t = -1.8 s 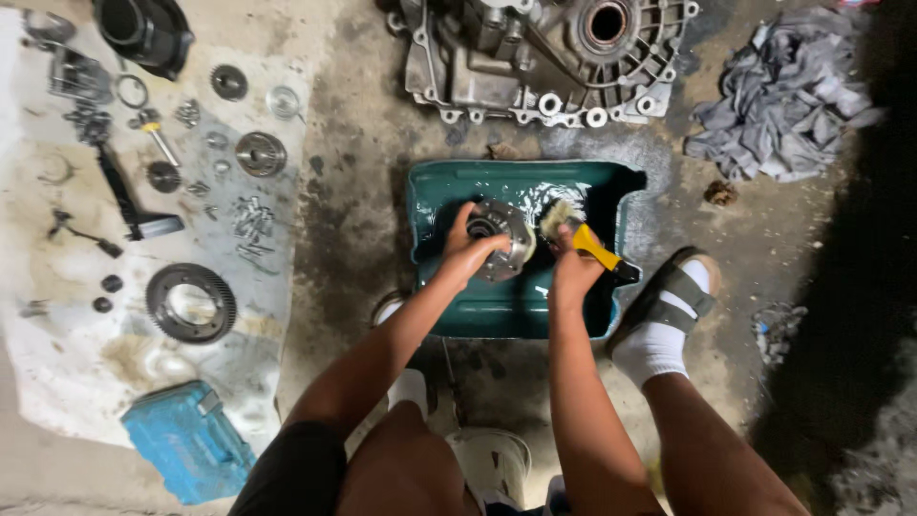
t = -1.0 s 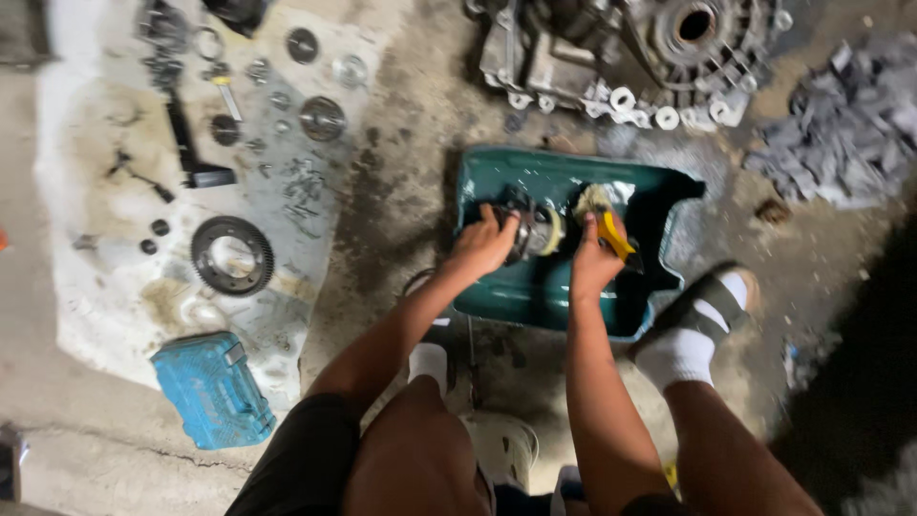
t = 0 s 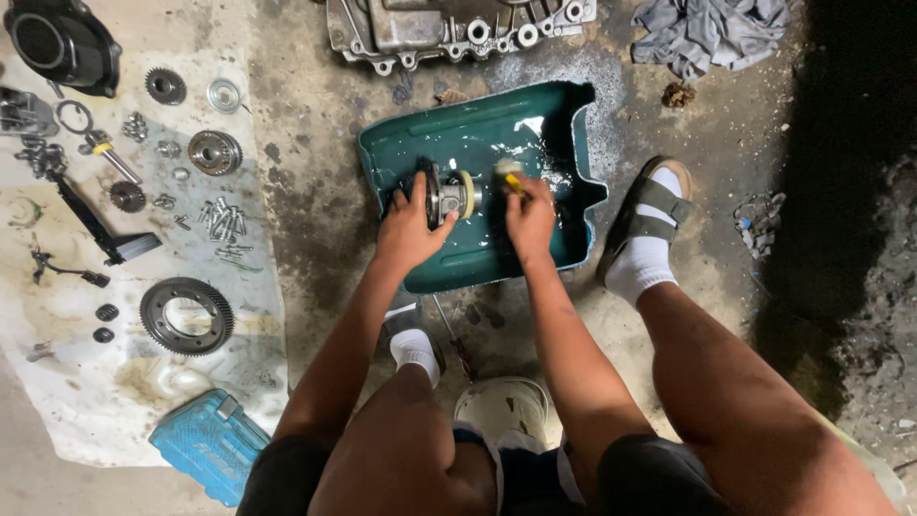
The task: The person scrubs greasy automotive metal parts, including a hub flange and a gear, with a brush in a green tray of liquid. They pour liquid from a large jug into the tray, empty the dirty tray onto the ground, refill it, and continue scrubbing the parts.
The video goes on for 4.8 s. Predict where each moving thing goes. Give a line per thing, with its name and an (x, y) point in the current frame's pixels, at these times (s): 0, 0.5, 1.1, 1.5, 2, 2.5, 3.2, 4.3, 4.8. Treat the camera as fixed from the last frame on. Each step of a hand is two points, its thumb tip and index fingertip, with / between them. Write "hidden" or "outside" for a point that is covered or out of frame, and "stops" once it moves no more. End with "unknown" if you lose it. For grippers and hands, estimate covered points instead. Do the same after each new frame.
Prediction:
metal differential hub with flange: (446, 195) (447, 192) (459, 161) (444, 171) (474, 192) (484, 209) (494, 200) (480, 205) (484, 203)
yellow-handled brush: (514, 182) (517, 167) (554, 129) (510, 196) (531, 204) (524, 204) (560, 171) (525, 192) (515, 195)
left hand: (453, 217)/(417, 171) (463, 212)/(419, 171) (473, 165)/(432, 136) (453, 176)/(418, 138) (503, 174)/(461, 165) (496, 165)/(469, 214) (481, 189)/(467, 174) (490, 245)/(480, 168) (489, 246)/(483, 168)
right hand: (511, 183)/(519, 177) (497, 170)/(516, 189) (555, 150)/(582, 132) (525, 210)/(507, 178) (516, 209)/(510, 186) (507, 210)/(506, 195) (541, 173)/(540, 154) (510, 205)/(502, 192) (506, 207)/(499, 190)

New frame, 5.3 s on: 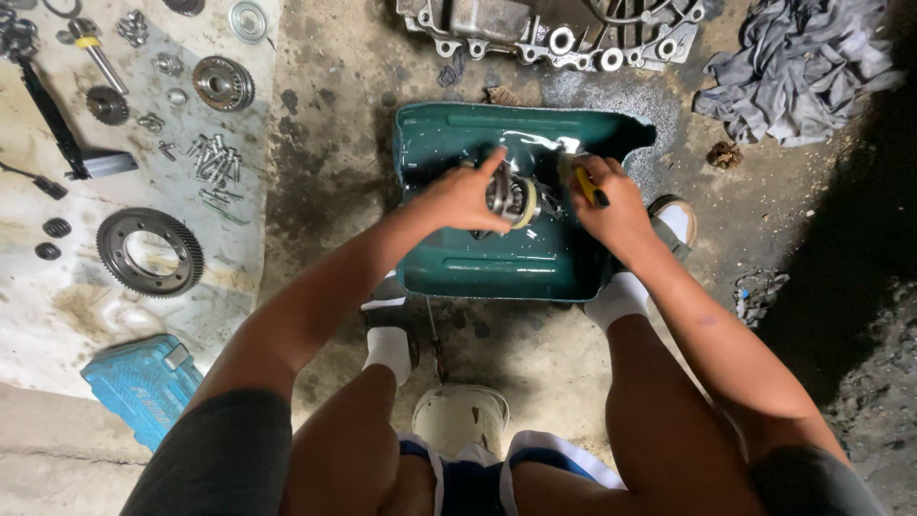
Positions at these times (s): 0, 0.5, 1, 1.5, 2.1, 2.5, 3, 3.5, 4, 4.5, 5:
metal differential hub with flange: (507, 198) (503, 173) (501, 169) (493, 172) (484, 165) (499, 166) (485, 194) (494, 197) (485, 204) (496, 173) (495, 175)
yellow-handled brush: (583, 182) (553, 239) (580, 186) (557, 207) (549, 173) (550, 206) (553, 212) (577, 180) (548, 209) (546, 231) (536, 226)
left hand: (502, 233)/(498, 147) (514, 155)/(466, 136) (508, 143)/(467, 123) (505, 145)/(469, 113) (490, 219)/(478, 115) (492, 207)/(478, 113) (500, 210)/(466, 143) (490, 248)/(475, 143) (483, 250)/(489, 155) (503, 204)/(465, 121) (499, 212)/(467, 122)
right hand: (575, 189)/(579, 162) (547, 249)/(544, 222) (552, 184)/(551, 164) (548, 192)/(547, 165) (540, 168)/(538, 147) (551, 227)/(549, 189) (541, 209)/(540, 189) (545, 188)/(542, 172) (543, 199)/(539, 182) (560, 236)/(545, 199) (527, 227)/(525, 209)

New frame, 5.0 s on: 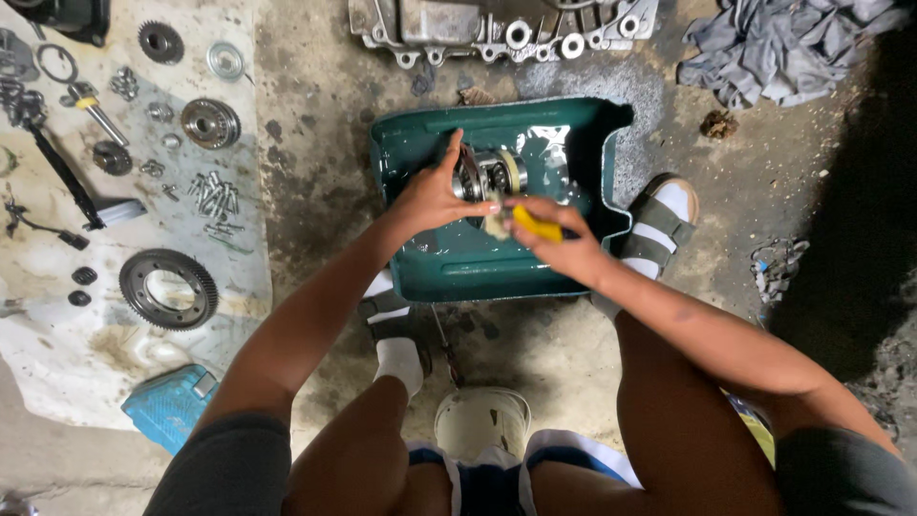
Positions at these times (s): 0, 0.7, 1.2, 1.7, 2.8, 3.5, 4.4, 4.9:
metal differential hub with flange: (486, 176) (494, 176) (492, 170) (472, 193) (482, 191) (483, 190) (484, 198) (483, 204)
yellow-handled brush: (532, 222) (561, 226) (559, 201) (545, 198) (554, 184) (563, 177) (567, 157) (543, 213)
left hand: (494, 212)/(452, 128) (486, 234)/(490, 152) (492, 220)/(473, 119) (488, 231)/(456, 141) (488, 228)/(455, 142) (490, 232)/(453, 142) (492, 229)/(458, 141) (490, 238)/(478, 155)
right hand: (523, 224)/(519, 206) (557, 238)/(555, 213) (556, 219)/(552, 189) (537, 198)/(533, 182) (530, 194)/(528, 182) (558, 201)/(559, 174) (547, 184)/(545, 170) (549, 216)/(537, 190)

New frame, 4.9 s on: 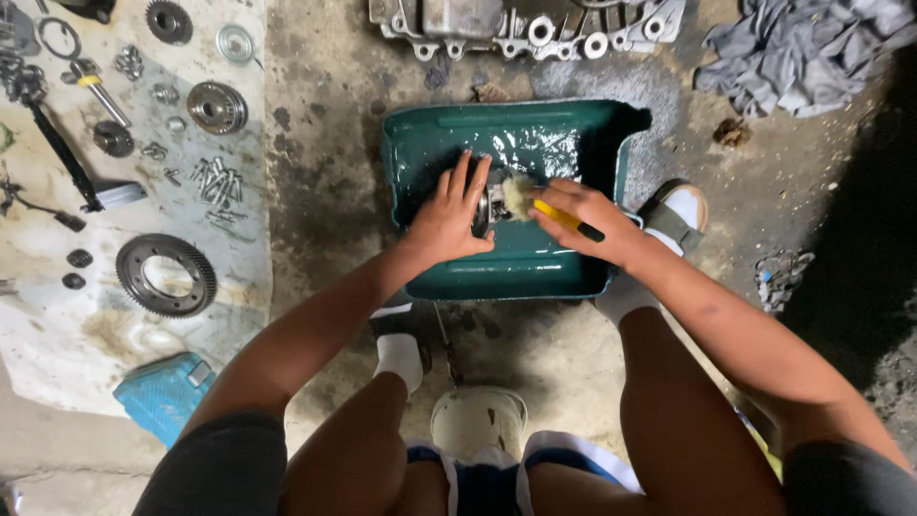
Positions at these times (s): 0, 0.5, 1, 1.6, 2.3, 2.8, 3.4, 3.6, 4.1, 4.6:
metal differential hub with flange: (490, 202) (500, 180) (487, 182) (497, 188) (478, 188) (479, 185) (488, 194) (498, 188) (494, 185) (491, 185)
yellow-handled brush: (552, 214) (557, 191) (544, 224) (579, 172) (522, 246) (542, 204) (551, 245) (558, 232) (538, 251) (535, 242)
left hand: (495, 237)/(488, 152) (492, 217)/(506, 128) (488, 237)/(491, 145) (488, 221)/(485, 151) (476, 242)/(464, 146) (470, 231)/(465, 143) (476, 230)/(497, 157) (501, 210)/(491, 152) (505, 201)/(491, 135) (501, 200)/(509, 152)
right hand: (558, 218)/(547, 190) (547, 207)/(534, 186) (549, 223)/(533, 203) (578, 188)/(573, 167) (526, 258)/(504, 237) (548, 219)/(531, 199) (561, 233)/(543, 210) (569, 227)/(554, 201) (533, 261)/(513, 241) (541, 242)/(516, 220)

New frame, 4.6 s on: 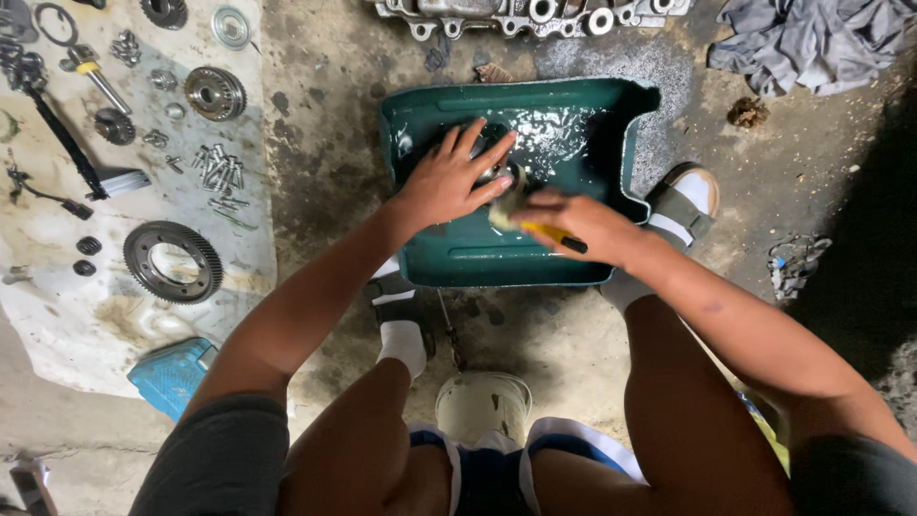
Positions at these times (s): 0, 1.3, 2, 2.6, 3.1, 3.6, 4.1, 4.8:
metal differential hub with flange: (494, 169) (495, 172) (502, 175) (520, 156) (509, 166) (505, 161) (504, 169) (505, 152)
yellow-handled brush: (539, 228) (532, 245) (583, 178) (557, 230) (605, 138) (555, 213) (559, 224) (573, 186)
left hand: (505, 184)/(513, 134) (493, 191)/(474, 137) (500, 181)/(487, 140) (522, 174)/(511, 102) (503, 184)/(512, 118) (508, 200)/(509, 121) (484, 201)/(505, 129) (510, 182)/(494, 122)
right hand: (545, 228)/(519, 205) (538, 251)/(510, 229) (573, 192)/(555, 169) (572, 228)/(553, 192) (581, 171)/(562, 137) (562, 211)/(543, 186) (571, 221)/(553, 190) (566, 191)/(548, 170)

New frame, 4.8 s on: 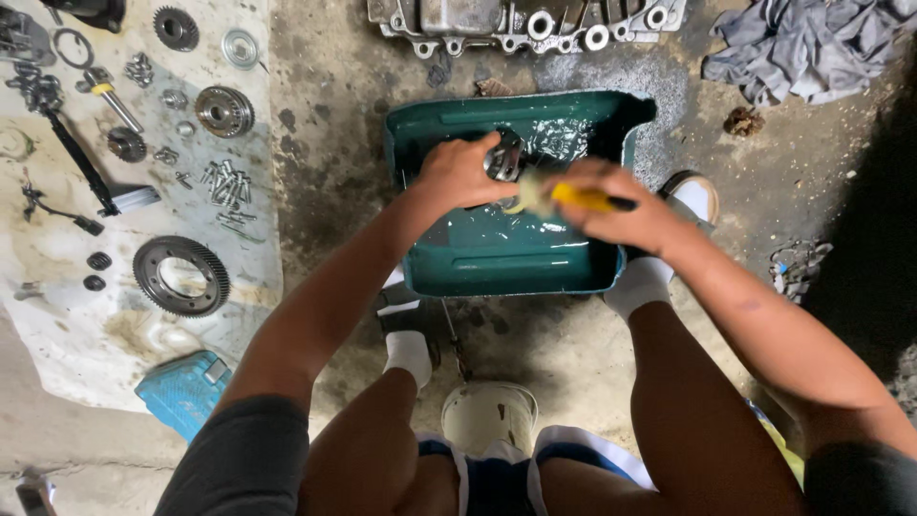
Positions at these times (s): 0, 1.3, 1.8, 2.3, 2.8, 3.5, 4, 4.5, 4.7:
metal differential hub with flange: (506, 165) (489, 176) (492, 166) (494, 177) (488, 179) (493, 178) (488, 174) (492, 178) (504, 172)
yellow-handled brush: (573, 196) (553, 229) (543, 217) (568, 164) (560, 213) (552, 182) (556, 199) (540, 158) (573, 209)
left hand: (511, 193)/(494, 135) (501, 212)/(499, 157) (503, 184)/(505, 163) (489, 176)/(489, 161) (490, 222)/(470, 158) (503, 228)/(467, 141) (481, 216)/(459, 123) (500, 214)/(483, 121) (496, 216)/(493, 118)
right hand: (567, 202)/(548, 181) (535, 239)/(522, 224) (514, 226)/(496, 191) (563, 180)/(551, 140) (545, 221)/(533, 207) (544, 197)/(527, 173) (545, 205)/(529, 182) (526, 167)/(517, 140) (562, 211)/(556, 188)

